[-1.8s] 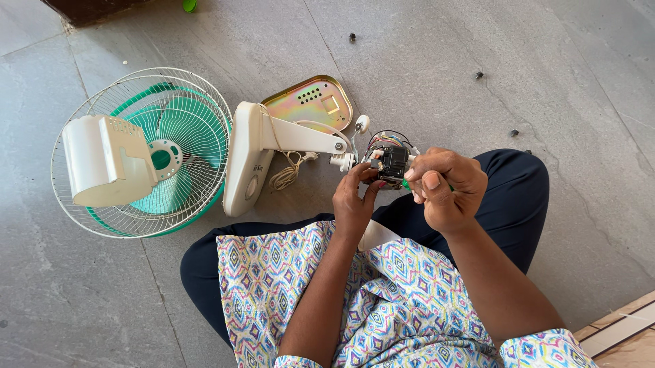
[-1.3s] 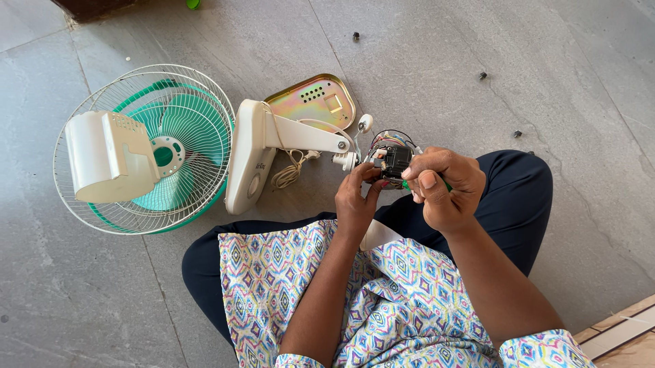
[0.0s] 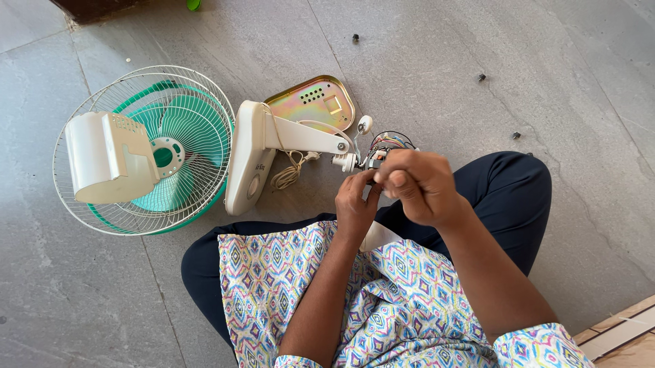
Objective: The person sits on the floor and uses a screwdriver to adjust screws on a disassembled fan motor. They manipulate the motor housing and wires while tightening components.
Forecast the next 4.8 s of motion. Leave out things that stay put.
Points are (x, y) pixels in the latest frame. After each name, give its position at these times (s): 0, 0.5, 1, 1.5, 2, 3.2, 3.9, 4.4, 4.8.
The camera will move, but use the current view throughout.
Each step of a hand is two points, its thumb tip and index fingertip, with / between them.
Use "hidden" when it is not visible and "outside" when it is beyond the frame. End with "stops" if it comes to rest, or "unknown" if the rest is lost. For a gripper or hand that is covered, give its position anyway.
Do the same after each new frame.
green-handled screwdriver: (408, 177) (410, 171) (412, 167) (401, 173) (408, 175) (419, 173) (413, 169) (418, 175) (421, 182)
right hand: (388, 176)/(382, 175) (397, 170)/(424, 152) (415, 194)/(403, 183) (404, 184)/(404, 173) (409, 187)/(409, 166) (418, 182)/(430, 181) (440, 174)/(427, 164) (429, 187)/(430, 179) (412, 201)/(429, 177)

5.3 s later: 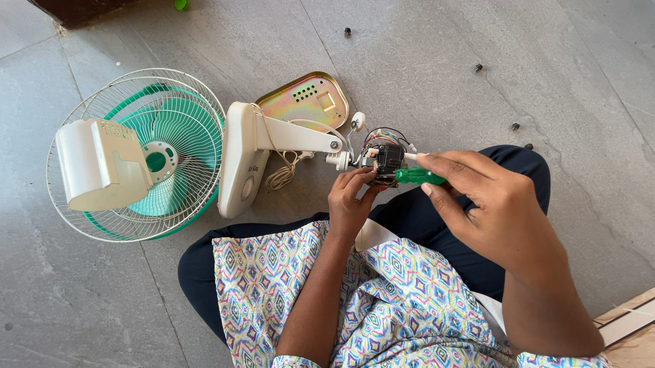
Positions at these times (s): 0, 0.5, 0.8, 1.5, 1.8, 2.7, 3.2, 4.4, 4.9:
green-handled screwdriver: (413, 177) (417, 180) (416, 182) (401, 183) (401, 187) (406, 184) (413, 186) (409, 191) (413, 192)
right hand: (423, 191)/(421, 159) (414, 163)/(458, 188) (417, 165)/(456, 188) (416, 198)/(411, 177) (401, 201)/(416, 181) (409, 196)/(416, 173) (403, 193)/(431, 183) (417, 214)/(408, 201) (399, 198)/(427, 188)

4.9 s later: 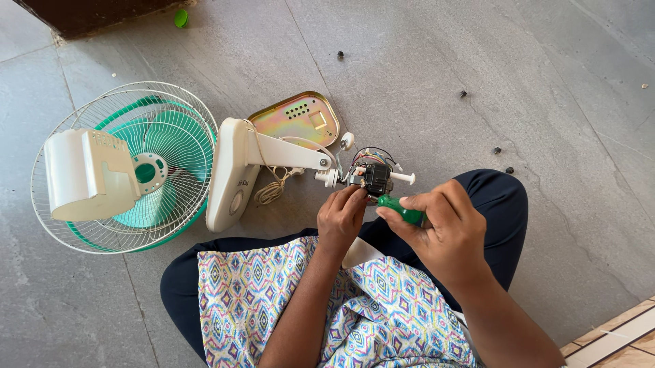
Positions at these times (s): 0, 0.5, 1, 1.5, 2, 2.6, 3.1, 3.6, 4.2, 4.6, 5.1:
green-handled screwdriver: (396, 208) (387, 204) (396, 212) (394, 207) (395, 207) (400, 210) (389, 206) (397, 207) (383, 211) (390, 210) (384, 206)
right hand: (383, 212)/(409, 204) (398, 229)/(396, 213) (385, 225)/(408, 211) (390, 225)/(401, 203) (402, 234)/(404, 211) (388, 209)/(414, 207) (402, 229)/(401, 211) (390, 213)/(427, 214) (399, 238)/(394, 221) (383, 225)/(403, 207) (400, 229)/(391, 209)

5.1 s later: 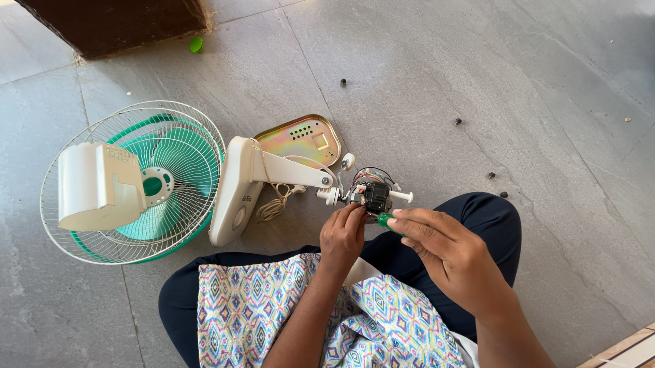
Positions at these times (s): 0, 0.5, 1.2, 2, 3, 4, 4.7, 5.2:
right hand: (402, 242)/(394, 223) (376, 238)/(384, 215) (391, 243)/(386, 220) (376, 224)/(400, 219) (383, 243)/(382, 222) (403, 230)/(405, 211) (387, 233)/(388, 203) (385, 214)/(400, 197)

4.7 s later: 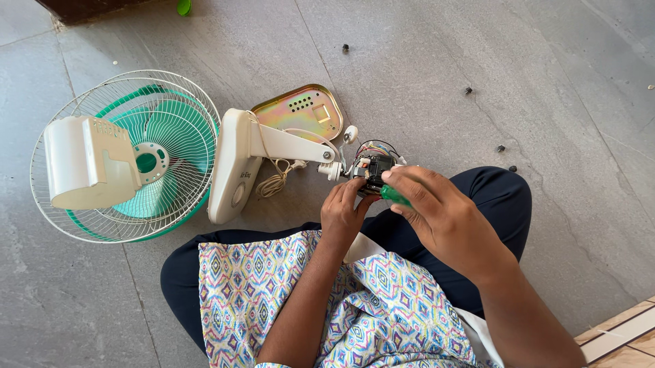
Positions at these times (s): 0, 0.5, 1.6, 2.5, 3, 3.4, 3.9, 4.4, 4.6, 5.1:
green-handled screwdriver: (393, 194) (399, 185) (396, 195) (410, 181) (402, 181) (409, 184) (412, 183) (481, 160) (461, 148) (416, 158)
right hand: (393, 209)/(395, 178) (391, 189)/(407, 172) (396, 208)/(398, 181) (400, 183)/(420, 164) (408, 189)/(406, 167) (402, 183)/(422, 167) (388, 176)/(413, 183) (509, 121)/(501, 136) (427, 145)/(440, 137) (398, 194)/(385, 145)

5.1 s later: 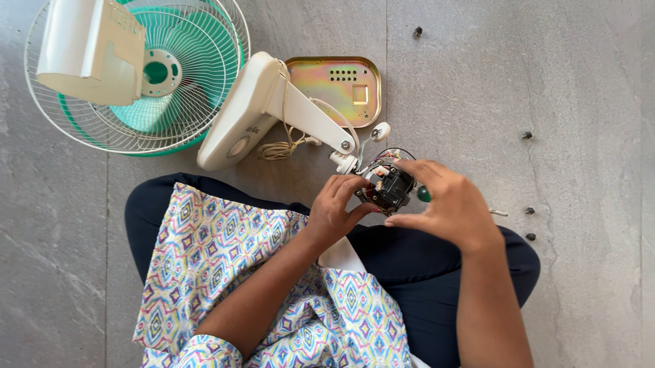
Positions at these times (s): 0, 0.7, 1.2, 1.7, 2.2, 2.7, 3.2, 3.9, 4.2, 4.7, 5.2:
green-handled screwdriver: (425, 193) (424, 195) (445, 182) (455, 174) (473, 180) (454, 180) (442, 174) (453, 174) (451, 177) (445, 179) (444, 183)
fan motor with black gearbox and wires: (389, 184) (390, 184) (396, 178) (405, 169) (418, 174) (405, 172) (400, 170) (404, 178) (406, 179) (402, 176) (399, 176)
white fan base with arm: (252, 109) (255, 110) (265, 115) (269, 113) (290, 122) (267, 117) (256, 122) (265, 121) (261, 128) (261, 122) (261, 122)
small metal screw: hidden hidden hidden hidden (229, 121) hidden hidden (235, 153) (296, 169) (393, 196) hidden
left hand: (376, 207)/(366, 181) (240, 149)/(208, 128) (255, 162)/(219, 140) (215, 130)/(230, 128) (228, 123)/(225, 114) (235, 129)/(239, 127) (231, 133)/(230, 131) (256, 130)/(251, 130) (396, 195)/(404, 186) (391, 199)/(393, 186) (386, 204)/(386, 192)
right hand: (386, 223)/(397, 162) (394, 210)/(401, 165) (410, 198)/(418, 153) (420, 191)/(429, 147) (437, 193)/(445, 150) (422, 194)/(428, 150) (409, 190)/(415, 147) (420, 174)/(421, 157) (420, 174)/(422, 158) (416, 177)/(418, 156) (409, 189)/(415, 164)

